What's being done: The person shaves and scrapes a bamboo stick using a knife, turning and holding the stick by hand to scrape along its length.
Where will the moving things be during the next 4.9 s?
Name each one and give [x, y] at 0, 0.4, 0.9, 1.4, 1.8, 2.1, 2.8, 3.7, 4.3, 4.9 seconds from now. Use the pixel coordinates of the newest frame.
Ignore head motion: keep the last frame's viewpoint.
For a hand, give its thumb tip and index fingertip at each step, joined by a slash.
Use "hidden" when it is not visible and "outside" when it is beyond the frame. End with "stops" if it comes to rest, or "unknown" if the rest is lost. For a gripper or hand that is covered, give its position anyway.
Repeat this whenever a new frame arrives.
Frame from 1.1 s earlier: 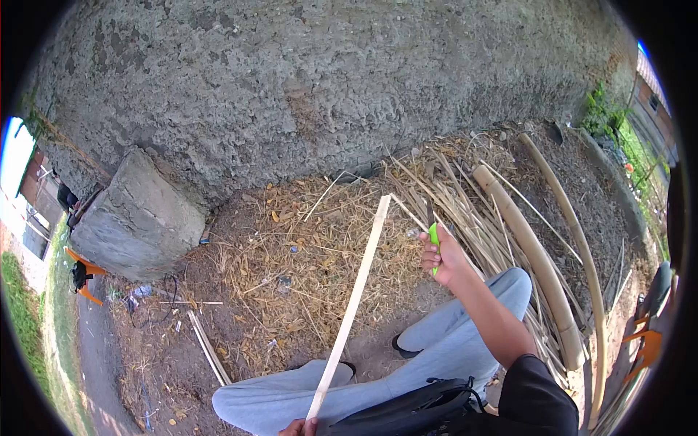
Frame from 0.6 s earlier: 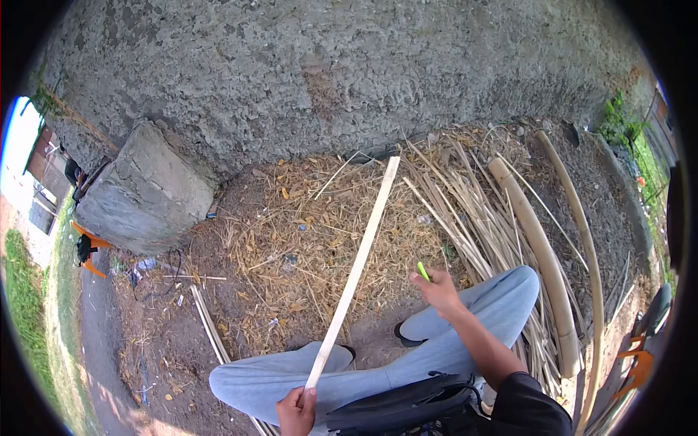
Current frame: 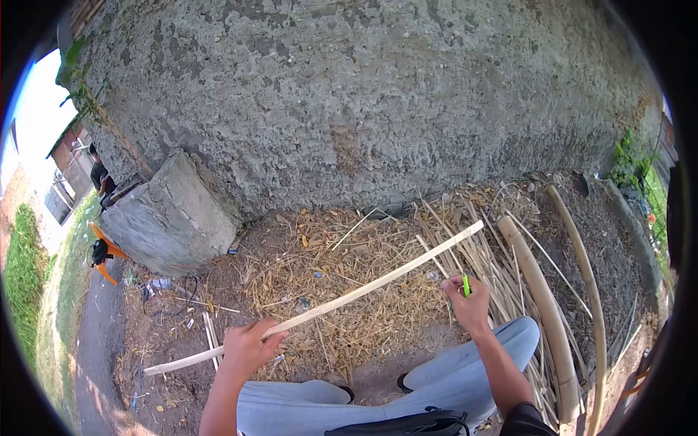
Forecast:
long flat bamboo stick: [318, 311] [318, 260] [324, 265] [320, 270] [319, 274] [321, 274] [361, 236] [347, 245] [332, 266] [381, 312]
knife with green handle: [465, 282] [454, 228] [458, 238] [441, 238] [439, 242] [439, 248] [456, 228] [465, 233] [483, 223] [391, 331]
left hand: [285, 335]/[273, 329] [270, 276]/[265, 270] [258, 277]/[258, 269] [251, 283]/[251, 275] [252, 286]/[252, 278] [259, 286]/[256, 281] [315, 315]/[324, 281] [324, 294]/[320, 256] [299, 289]/[289, 291] [349, 363]/[352, 371]
right hand: [447, 283]/[450, 284] [452, 239]/[460, 215] [462, 242]/[465, 221] [444, 248]/[449, 227] [443, 251]/[446, 230] [438, 258]/[444, 236] [453, 234]/[466, 229] [461, 242]/[478, 247] [473, 231]/[484, 219] [393, 341]/[404, 338]

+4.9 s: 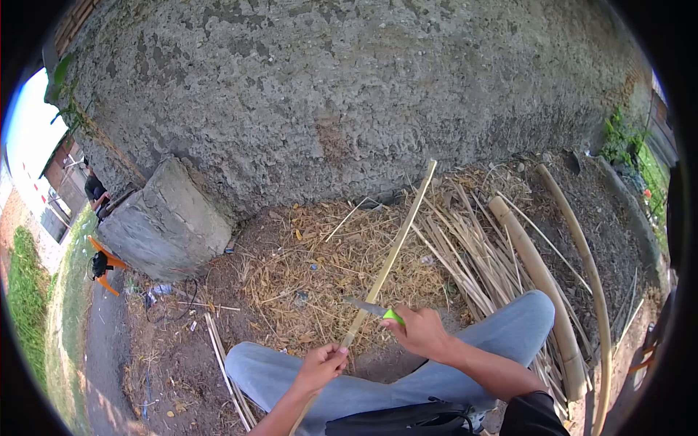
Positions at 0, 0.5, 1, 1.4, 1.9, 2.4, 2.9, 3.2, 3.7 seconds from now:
long flat bamboo stick: [373, 294] [370, 295] [362, 297] [355, 294] [357, 288] [356, 287] [361, 287] [368, 289] [366, 298]
knife with green handle: [383, 312] [370, 330] [360, 328] [358, 331] [369, 304] [355, 328] [356, 326] [365, 314] [384, 291]
left hand: [345, 347]/[349, 355] [348, 343]/[357, 356] [342, 337]/[350, 352] [336, 336]/[345, 353] [331, 336]/[339, 357] [330, 336]/[338, 357] [330, 340]/[337, 362] [323, 353]/[328, 374] [319, 374]/[322, 391]
right hand: [385, 321]/[396, 318] [376, 339]/[390, 333] [366, 336]/[382, 332] [365, 342]/[377, 337] [374, 315]/[383, 314] [365, 325]/[376, 325] [367, 322]/[382, 325] [378, 308]/[391, 312] [394, 292]/[401, 300]

